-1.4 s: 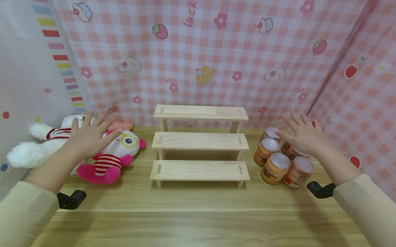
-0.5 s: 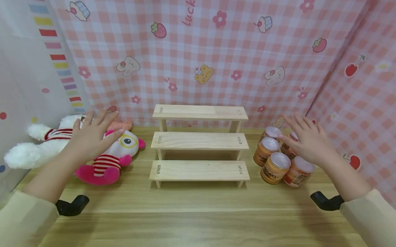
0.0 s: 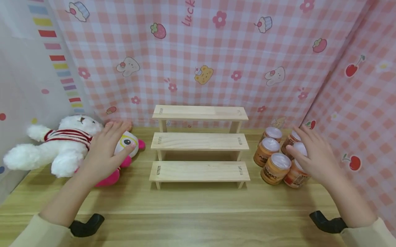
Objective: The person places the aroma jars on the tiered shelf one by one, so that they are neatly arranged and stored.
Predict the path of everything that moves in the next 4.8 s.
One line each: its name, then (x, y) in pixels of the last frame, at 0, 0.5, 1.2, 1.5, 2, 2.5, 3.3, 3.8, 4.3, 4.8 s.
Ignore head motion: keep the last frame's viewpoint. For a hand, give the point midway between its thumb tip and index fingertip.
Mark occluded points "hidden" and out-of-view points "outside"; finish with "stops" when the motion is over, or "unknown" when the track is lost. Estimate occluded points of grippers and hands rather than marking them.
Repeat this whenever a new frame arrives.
orange aroma jar with clear lid: (296, 176) (296, 176) (296, 176) (296, 176) (299, 173) (299, 173) (307, 169) (314, 159) (301, 144) (276, 131)
left hand: (135, 134) (146, 149) (153, 159) (154, 162) (157, 166) (158, 167) unknown
right hand: (285, 135) (301, 145) (304, 158) (301, 162) (299, 165) (299, 165) (308, 161) (315, 151) (303, 136) (276, 123)

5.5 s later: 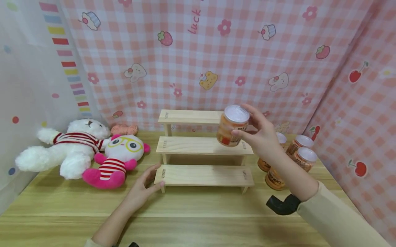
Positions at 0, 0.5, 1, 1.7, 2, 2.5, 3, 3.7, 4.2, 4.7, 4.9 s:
orange aroma jar with clear lid: (233, 126) (211, 116) (195, 110) (192, 105) stops
right hand: (234, 117) (211, 109) (195, 101) (193, 95) (193, 95) (200, 107) (217, 127) (255, 149) (279, 159) (284, 164) (282, 164)

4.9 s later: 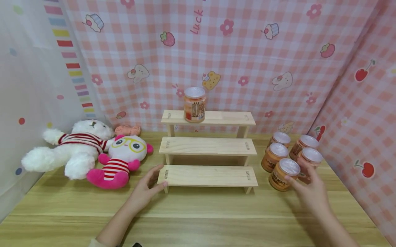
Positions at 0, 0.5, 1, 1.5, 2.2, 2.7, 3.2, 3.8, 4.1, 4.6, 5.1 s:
yellow-orange aroma jar with clear lid: (284, 174) (284, 175) (285, 176) (287, 171) (274, 150) (253, 127) (235, 112) (224, 104) (221, 105) stops
right hand: (286, 165) (283, 167) (284, 167) (286, 162) (272, 140) (253, 119) (235, 104) (223, 96) (220, 96) (220, 96) (227, 100)

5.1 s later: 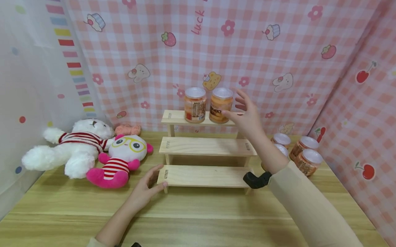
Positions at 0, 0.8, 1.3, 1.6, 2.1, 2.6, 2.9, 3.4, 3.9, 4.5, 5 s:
orange aroma jar with clear lid: (308, 163) (308, 163) (308, 163) (308, 163) (308, 163) (306, 164) (306, 164) (308, 165) (313, 163) (303, 156) (281, 152)
right hand: (227, 101) (259, 132) (290, 146) (301, 149) (307, 154) (304, 156) (304, 156) (306, 157) (309, 155) (300, 150) (279, 144)

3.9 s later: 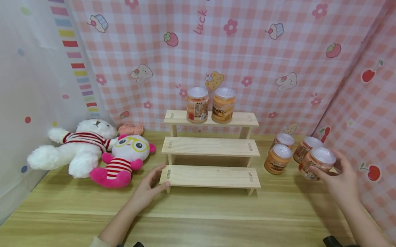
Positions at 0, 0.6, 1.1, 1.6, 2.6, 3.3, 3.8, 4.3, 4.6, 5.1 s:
orange aroma jar with clear lid: (317, 164) (307, 157) (284, 152) (255, 147) (207, 141) (199, 134) stops
right hand: (313, 156) (304, 150) (282, 144) (255, 139) (207, 134) (199, 127) (197, 126) (200, 126) (206, 132) (225, 142)

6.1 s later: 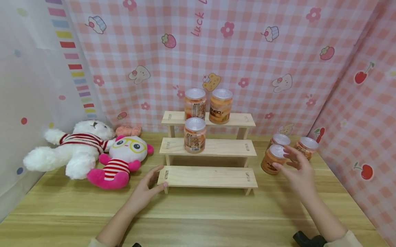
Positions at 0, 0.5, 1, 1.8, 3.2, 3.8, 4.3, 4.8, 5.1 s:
orange aroma jar with clear lid: (306, 148) (306, 148) (306, 148) (304, 151) (309, 148) (313, 142) (302, 139) (277, 137) (260, 138)
right hand: (274, 153) (298, 152) (307, 146) (304, 141) (306, 139) (310, 134) (298, 129) (274, 128) (258, 128)

